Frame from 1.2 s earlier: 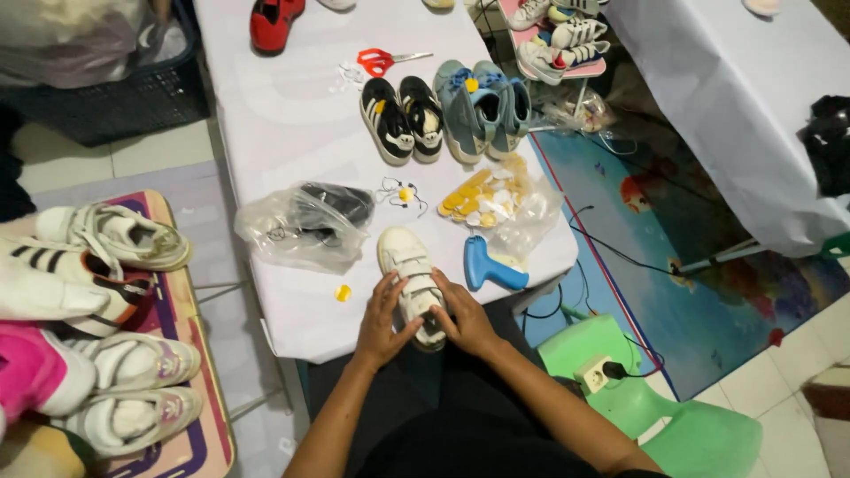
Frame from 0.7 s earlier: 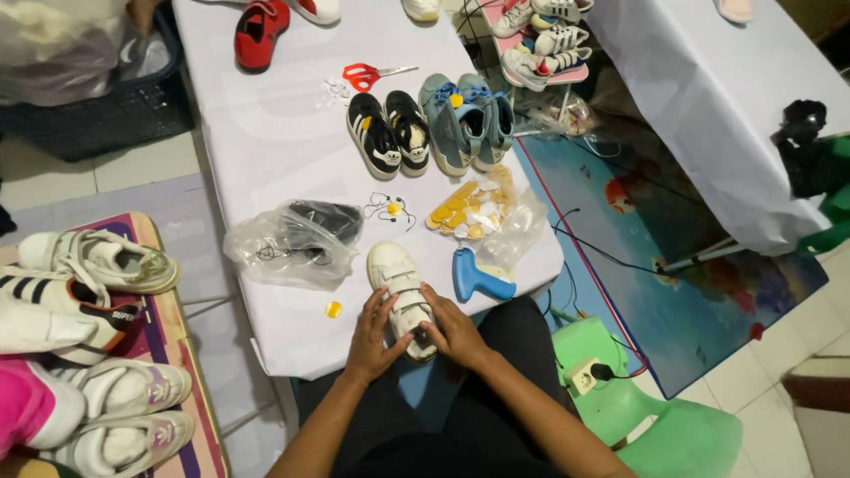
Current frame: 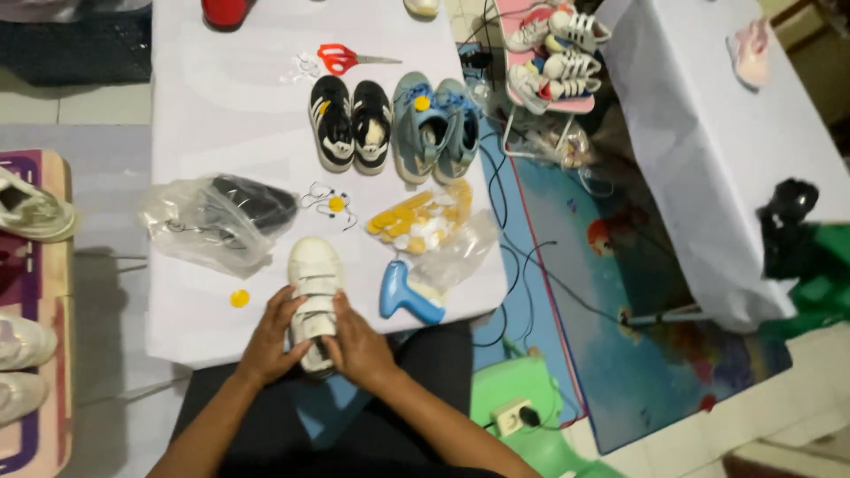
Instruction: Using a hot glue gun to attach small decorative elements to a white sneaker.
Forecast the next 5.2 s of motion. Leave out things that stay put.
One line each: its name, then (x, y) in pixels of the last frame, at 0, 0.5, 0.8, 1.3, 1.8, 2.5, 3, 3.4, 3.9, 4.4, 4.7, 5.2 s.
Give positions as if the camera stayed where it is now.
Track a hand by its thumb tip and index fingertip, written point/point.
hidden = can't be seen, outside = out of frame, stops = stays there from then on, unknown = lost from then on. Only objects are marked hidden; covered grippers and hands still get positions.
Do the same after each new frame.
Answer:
left hand: (315, 344)/(307, 297) (317, 340)/(312, 294) (322, 342)/(316, 295) (318, 341)/(312, 293) (317, 334)/(309, 290) (311, 334)/(305, 290) (311, 340)/(310, 286) (312, 330)/(311, 315) stops
right hand: (324, 336)/(334, 296) (337, 341)/(349, 293) (341, 340)/(347, 292) (338, 339)/(342, 290) (336, 336)/(340, 288) (335, 339)/(337, 294) (325, 336)/(316, 281) (329, 336)/(319, 275) (325, 338)/(320, 280) (310, 356)/(319, 327) (300, 380)/(316, 328) (310, 379)/(319, 327)

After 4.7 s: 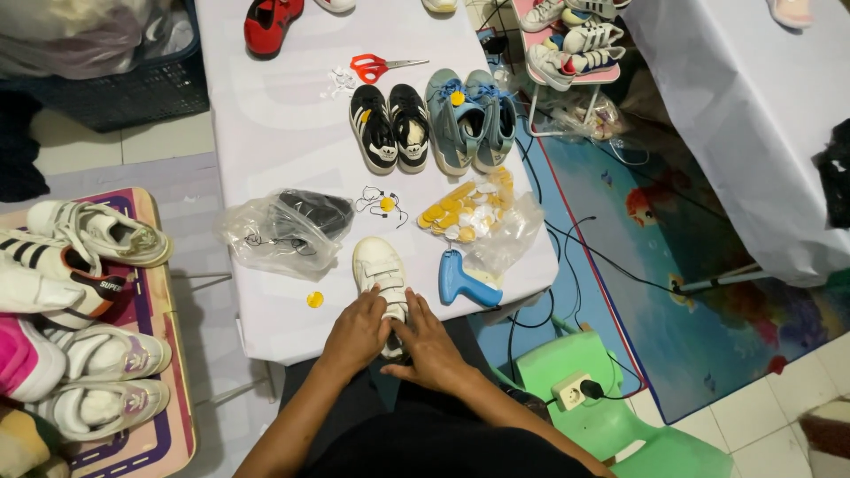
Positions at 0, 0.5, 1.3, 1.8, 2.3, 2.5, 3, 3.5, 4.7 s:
right hand: (384, 370)/(391, 323) (392, 369)/(393, 322) (400, 367)/(397, 324) stops

